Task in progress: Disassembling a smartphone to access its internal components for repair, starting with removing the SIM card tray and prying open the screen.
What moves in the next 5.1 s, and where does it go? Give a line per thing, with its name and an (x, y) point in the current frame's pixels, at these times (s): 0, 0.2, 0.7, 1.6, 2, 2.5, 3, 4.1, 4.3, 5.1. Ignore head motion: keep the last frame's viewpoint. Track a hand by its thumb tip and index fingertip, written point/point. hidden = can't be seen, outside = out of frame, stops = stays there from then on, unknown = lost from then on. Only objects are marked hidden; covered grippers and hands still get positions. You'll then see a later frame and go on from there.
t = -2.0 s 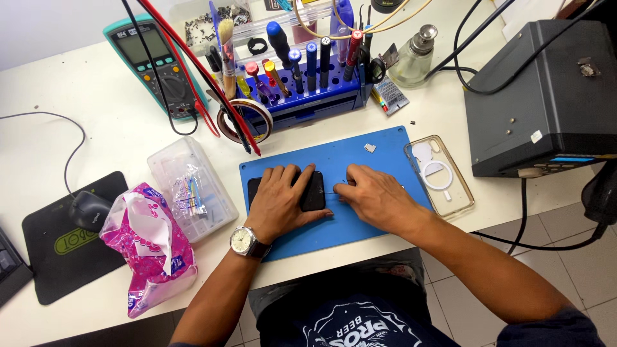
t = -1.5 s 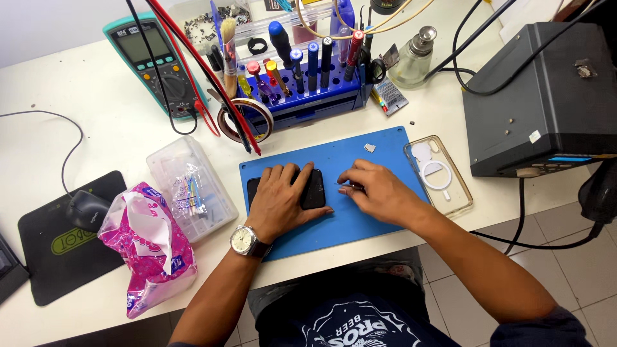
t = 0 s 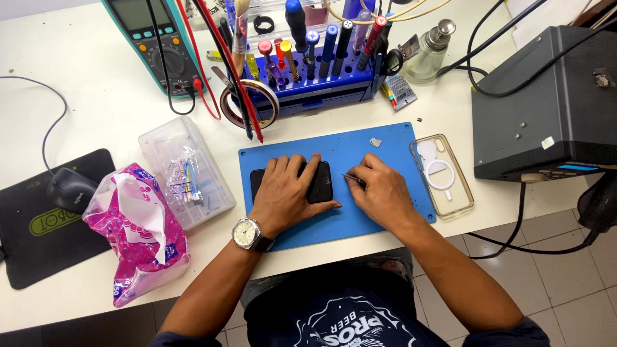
silver precision screwdriver: (359, 181) (353, 180) (349, 181) (352, 178) (346, 185) (360, 180) (353, 177) (357, 178) (359, 177) (345, 189)

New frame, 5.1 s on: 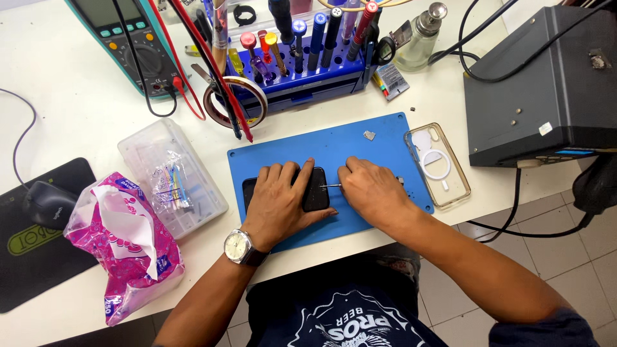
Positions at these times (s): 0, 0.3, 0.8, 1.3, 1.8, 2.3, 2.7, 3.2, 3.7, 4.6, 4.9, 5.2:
black smartphone: (285, 193) (286, 192) (288, 189) (324, 166) (322, 167) (321, 168) (332, 158) (341, 154) (338, 155) (297, 177) (305, 178) (298, 158)
silver precision screwdriver: (340, 185) (336, 184) (376, 147) (414, 105) (410, 114) (409, 116) (408, 116) (409, 117) (417, 113) (394, 131) (340, 171) (340, 169)
left hand: (333, 211)/(312, 161) (334, 211)/(312, 161) (335, 209)/(315, 159) (367, 189)/(352, 138) (366, 189)/(351, 138) (367, 188)/(351, 137) (378, 180)/(361, 129) (387, 175)/(366, 124) (384, 177)/(363, 125) (347, 194)/(321, 141) (339, 205)/(318, 140) (311, 189)/(307, 125)
right hand: (349, 180)/(350, 182) (349, 175)/(349, 178) (367, 152)/(371, 151) (402, 113)/(404, 115) (405, 116)/(401, 115) (405, 116)/(405, 118) (404, 119)/(405, 118) (409, 118)/(404, 118) (412, 111)/(404, 110) (388, 136)/(379, 122) (343, 176)/(340, 161) (337, 180)/(337, 161)

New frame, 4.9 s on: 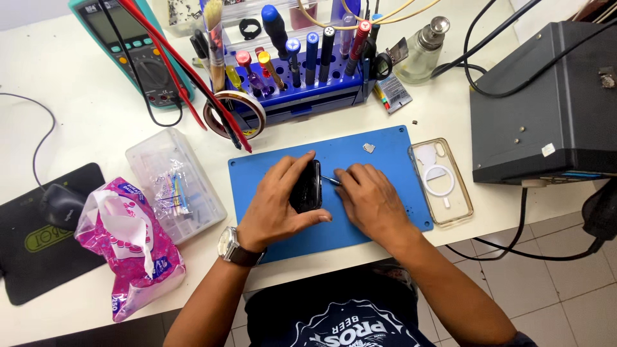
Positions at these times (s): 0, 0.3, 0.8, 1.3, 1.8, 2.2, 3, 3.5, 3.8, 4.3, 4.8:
black smartphone: (299, 189) (287, 171) (284, 173) (337, 175) (313, 171) (298, 180) (287, 184) (292, 180) (296, 181) (289, 180) (287, 181)
silver precision screwdriver: (336, 182) (336, 181) (332, 180) (326, 176) stops
small flat metal pry pick: (368, 147) (368, 147) (368, 147) (368, 147) (368, 145) (358, 154) (328, 178) (319, 188) (322, 190) (327, 188) (328, 179)
left hand: (331, 218)/(313, 152) (297, 203)/(299, 138) (322, 199)/(290, 139) (378, 203)/(358, 147) (353, 190)/(330, 139) (335, 198)/(307, 142) (323, 209)/(285, 155) (325, 202)/(287, 149) (333, 204)/(296, 147) (323, 194)/(292, 140) (324, 189)/(288, 140)
right hand: (339, 187)/(337, 171) (333, 191)/(334, 172) (314, 196)/(321, 168) (399, 165)/(397, 160) (372, 152)/(371, 142) (368, 154)/(369, 149) (330, 180)/(326, 172) (323, 189)/(319, 182) (329, 187)/(324, 188) (333, 190)/(329, 188) (334, 180)/(333, 178)

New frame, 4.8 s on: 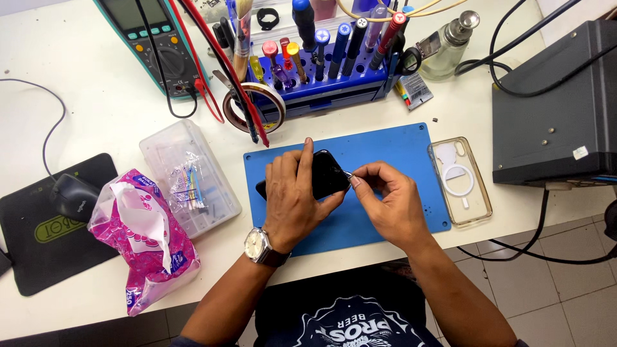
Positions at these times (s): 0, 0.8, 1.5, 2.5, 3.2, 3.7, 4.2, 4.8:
black smartphone: (307, 179) (300, 185) (307, 187) (301, 192) stops
small flat metal pry pick: (349, 178) (341, 178) (346, 175) (334, 165) (337, 174) (338, 174) (335, 172) hidden
left hand: (343, 188)/(310, 138) (341, 191)/(311, 145) (347, 194)/(319, 149) (344, 186)/(320, 157) (353, 196)/(325, 159) (354, 201)/(332, 165) (354, 197)/(332, 165) (354, 195)/(332, 163)
right hand: (355, 180)/(353, 178) (347, 179)/(346, 183) (351, 176)/(349, 178) (342, 164)/(341, 166) (344, 166)/(343, 172) (343, 166)/(342, 173) (344, 169)/(343, 173) (346, 167)/(345, 168)

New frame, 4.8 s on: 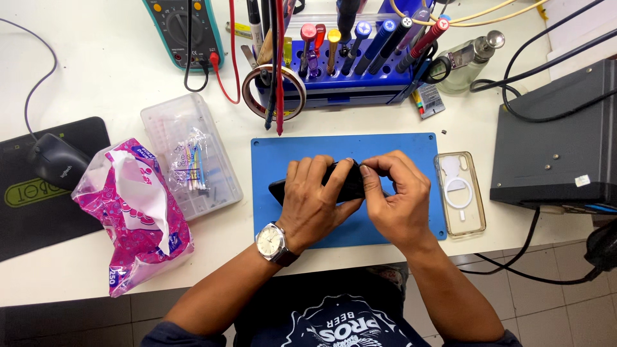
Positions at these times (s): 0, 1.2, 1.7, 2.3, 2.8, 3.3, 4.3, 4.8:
black smartphone: (318, 185) (338, 199) (344, 191) (342, 198) (336, 200) stops
small flat metal pry pick: hidden (387, 195) (391, 208) (382, 216) (381, 218) (380, 216) hidden hidden
left hand: (365, 194)/(351, 159) (370, 219)/(382, 183) (365, 222)/(389, 191) (362, 225)/(351, 189) (373, 221)/(364, 193) (375, 219)/(365, 196) (361, 216)/(312, 168) (344, 207)/(302, 156)
right hand: (366, 164)/(364, 165) (389, 196)/(389, 196) (391, 205)/(393, 204) (380, 211)/(386, 212) (377, 214)/(382, 218) (376, 214)/(382, 219) (370, 220)/(375, 221) (366, 224)/(374, 227)

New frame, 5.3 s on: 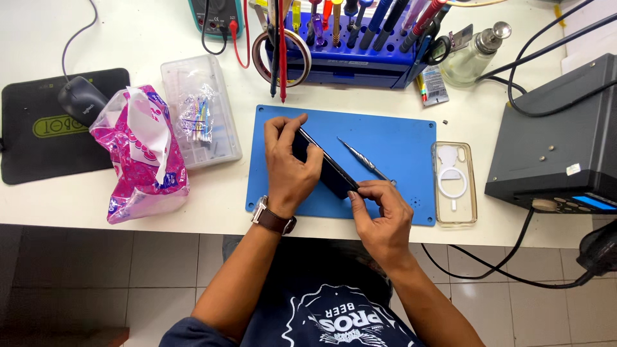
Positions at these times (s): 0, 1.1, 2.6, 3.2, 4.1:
black smartphone: (324, 164) (329, 162) (342, 165) (341, 170) (348, 171)
small flat metal pry pick: hidden (373, 165) (398, 164) stops
left hand: (311, 149)/(307, 116) (359, 195)/(371, 146) (322, 144)/(324, 129) (306, 154)/(317, 135) (317, 150)/(324, 143)
right hand: (352, 192)/(359, 194) (374, 167)/(379, 166) (335, 184)/(341, 150) (333, 193)/(334, 155) (344, 190)/(340, 157)

